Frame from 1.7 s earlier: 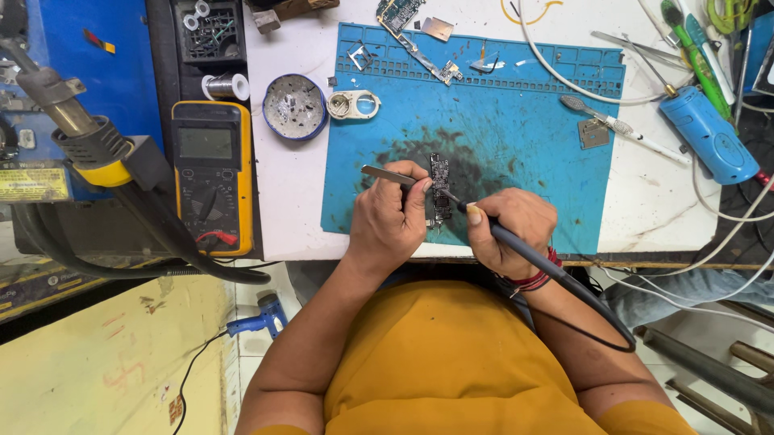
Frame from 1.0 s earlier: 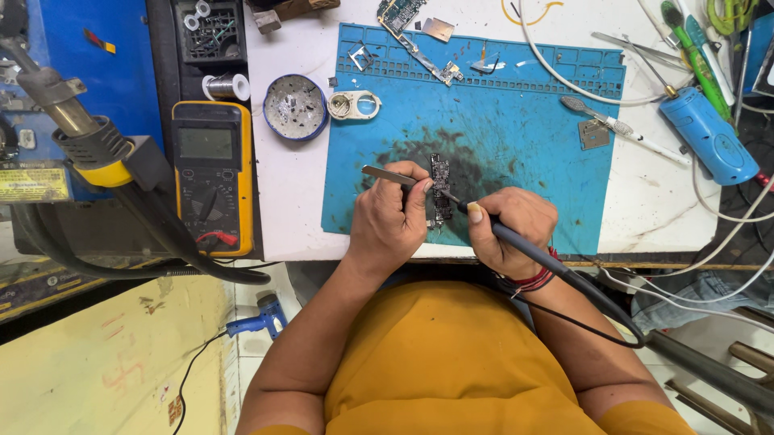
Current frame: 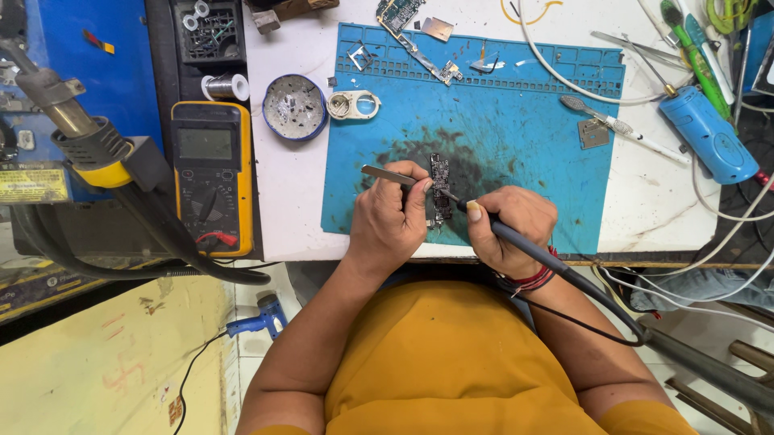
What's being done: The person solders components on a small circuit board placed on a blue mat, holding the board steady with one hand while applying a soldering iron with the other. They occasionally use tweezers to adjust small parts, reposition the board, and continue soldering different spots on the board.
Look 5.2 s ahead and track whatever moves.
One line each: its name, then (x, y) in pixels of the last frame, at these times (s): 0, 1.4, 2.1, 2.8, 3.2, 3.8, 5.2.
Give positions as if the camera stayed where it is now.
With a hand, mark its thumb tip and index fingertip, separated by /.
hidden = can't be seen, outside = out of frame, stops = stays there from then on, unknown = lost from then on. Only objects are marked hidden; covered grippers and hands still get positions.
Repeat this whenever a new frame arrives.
right hand: (473, 201)/(483, 211) (472, 201)/(482, 212) (473, 202)/(482, 211) (476, 198)/(485, 208) (479, 199)/(486, 210) (484, 196)/(490, 206) (487, 190)/(491, 189)

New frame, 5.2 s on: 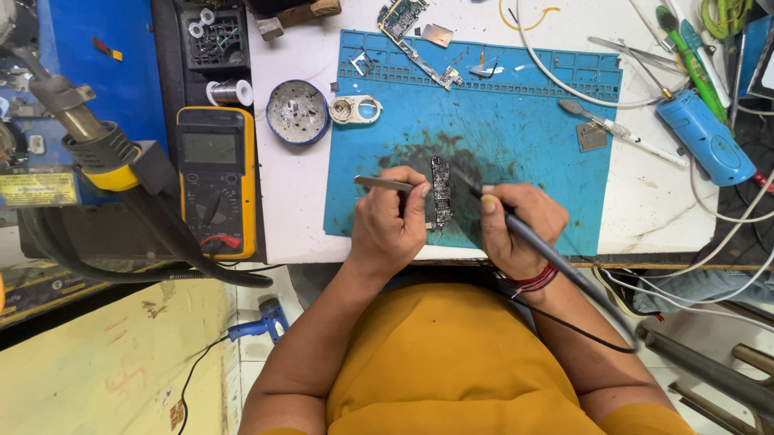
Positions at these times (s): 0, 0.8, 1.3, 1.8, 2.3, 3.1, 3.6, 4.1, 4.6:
dark grey soldering iron: (525, 232) (482, 208) (519, 239) stops
metal tweezers: (393, 185) (367, 183) (393, 181) stops
left hand: (423, 185)/(415, 181) (408, 177)/(399, 170) (426, 182)/(418, 178) stops
right hand: (487, 193)/(491, 191) (452, 194)/(466, 164) (484, 211)/(489, 214) (475, 207)/(481, 211) stops

